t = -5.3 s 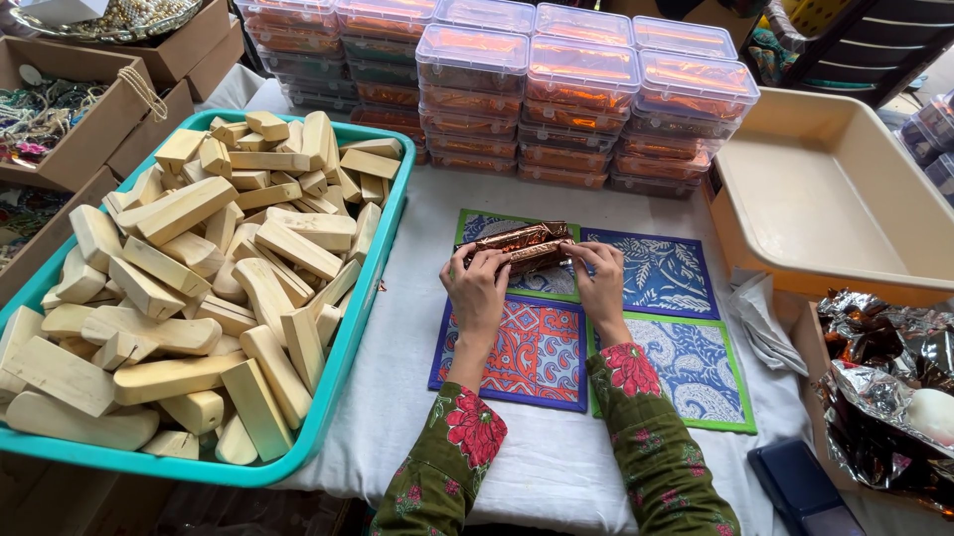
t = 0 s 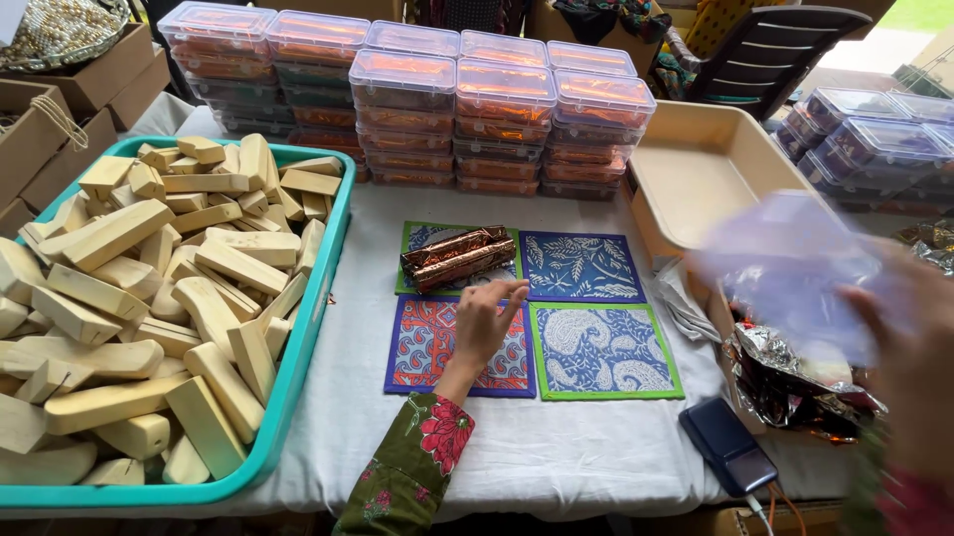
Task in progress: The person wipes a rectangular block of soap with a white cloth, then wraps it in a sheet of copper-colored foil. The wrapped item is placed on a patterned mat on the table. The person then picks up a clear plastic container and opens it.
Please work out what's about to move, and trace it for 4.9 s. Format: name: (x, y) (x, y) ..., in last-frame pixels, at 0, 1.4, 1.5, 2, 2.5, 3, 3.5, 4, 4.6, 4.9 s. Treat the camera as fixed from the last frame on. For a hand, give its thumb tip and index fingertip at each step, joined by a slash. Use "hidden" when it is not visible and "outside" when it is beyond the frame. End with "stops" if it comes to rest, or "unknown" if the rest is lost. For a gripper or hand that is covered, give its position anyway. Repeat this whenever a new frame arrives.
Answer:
clear plastic container with hinged lid: hidden (525, 282) (542, 251) (579, 253) (542, 261) (534, 266) (597, 262) (562, 261) (605, 255) (578, 254)
left hand: (522, 294)/(524, 285) (491, 284)/(472, 247) (486, 287)/(475, 245) (539, 304)/(534, 273) (503, 278)/(491, 251) (489, 273)/(486, 258) (556, 318)/(536, 268) (538, 306)/(532, 275) (503, 279)/(494, 270) (514, 278)/(503, 263)

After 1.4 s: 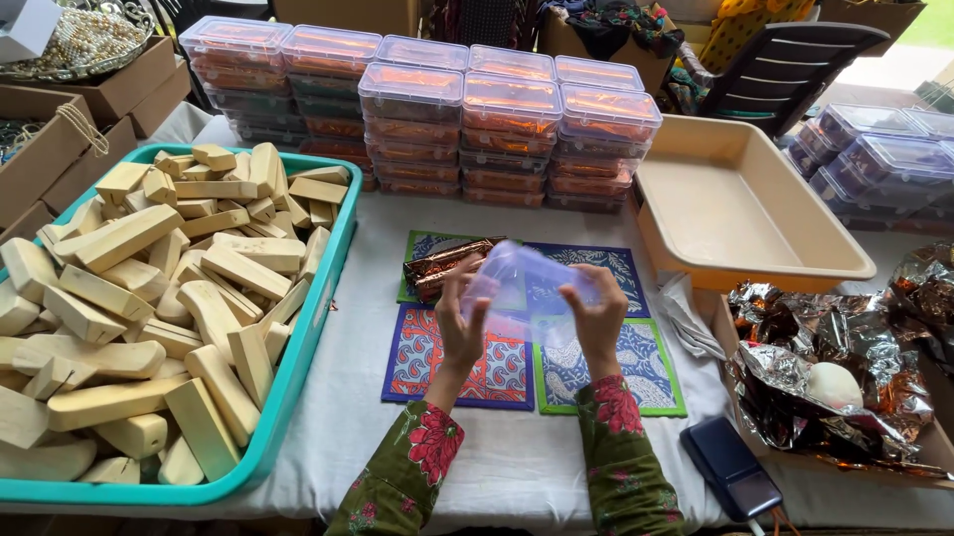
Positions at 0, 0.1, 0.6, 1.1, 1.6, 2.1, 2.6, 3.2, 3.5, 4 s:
clear plastic container with hinged lid: (528, 295) (546, 264) (584, 267) (547, 274) (537, 279) (601, 276) (566, 274) (610, 270) (582, 267) (552, 296)
left hand: (493, 296)/(476, 258) (487, 298)/(479, 256) (542, 317)/(538, 286) (505, 290)/(494, 263) (492, 285)/(490, 270) (557, 331)/(539, 281) (540, 319)/(535, 288) (505, 291)/(498, 282) (517, 290)/(508, 275) (498, 290)/(491, 281)
right hand: (561, 285)/(575, 267) (599, 276)/(585, 268) (616, 282)/(587, 266) (601, 276)/(567, 279) (589, 275)/(562, 279) (579, 280)/(558, 271) (583, 285)/(584, 252) (675, 295)/(613, 245) (617, 299)/(591, 246) (695, 285)/(648, 247)

